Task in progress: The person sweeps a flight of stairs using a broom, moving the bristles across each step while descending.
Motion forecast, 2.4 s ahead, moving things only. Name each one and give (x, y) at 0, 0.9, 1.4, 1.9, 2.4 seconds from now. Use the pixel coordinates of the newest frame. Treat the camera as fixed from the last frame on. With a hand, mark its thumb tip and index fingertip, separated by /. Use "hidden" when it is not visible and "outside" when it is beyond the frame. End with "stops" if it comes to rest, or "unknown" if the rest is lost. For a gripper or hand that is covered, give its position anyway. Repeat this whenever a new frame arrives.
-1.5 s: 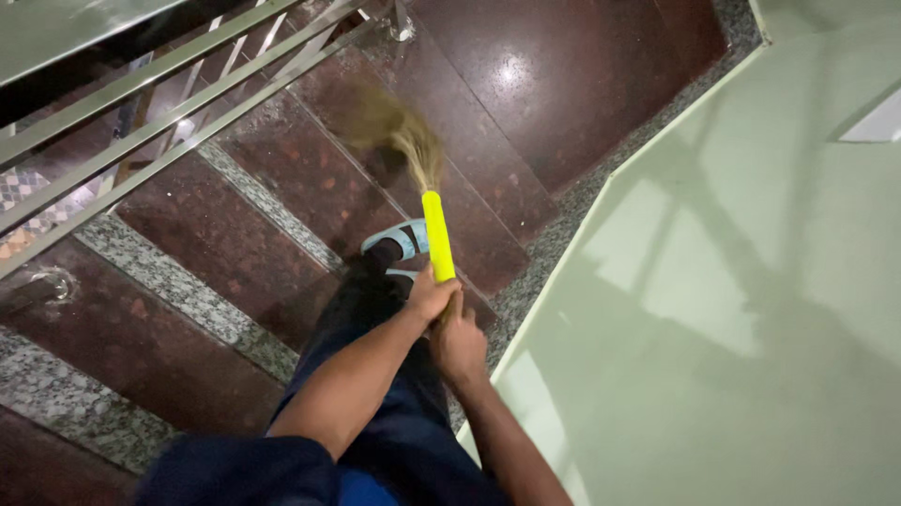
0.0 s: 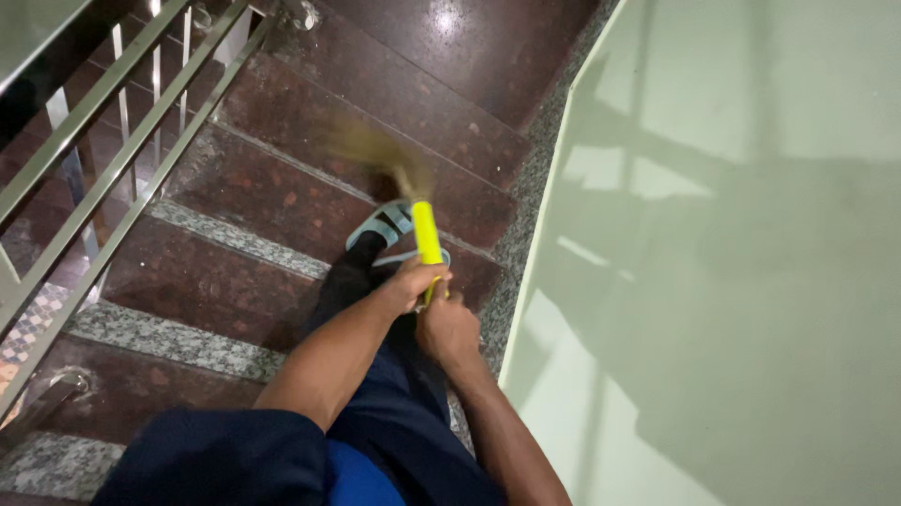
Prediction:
grass broom with yellow handle: (421, 211) (472, 275) (495, 272) (398, 227) (399, 239)
left hand: (448, 272)/(444, 269) (471, 324)/(467, 328) (448, 353)/(449, 337) (376, 295)/(364, 294) (362, 271)/(345, 276)
right hand: (427, 311)/(444, 283) (469, 317)/(460, 316) (443, 362)/(449, 341) (370, 294)/(364, 289) (360, 273)/(342, 262)

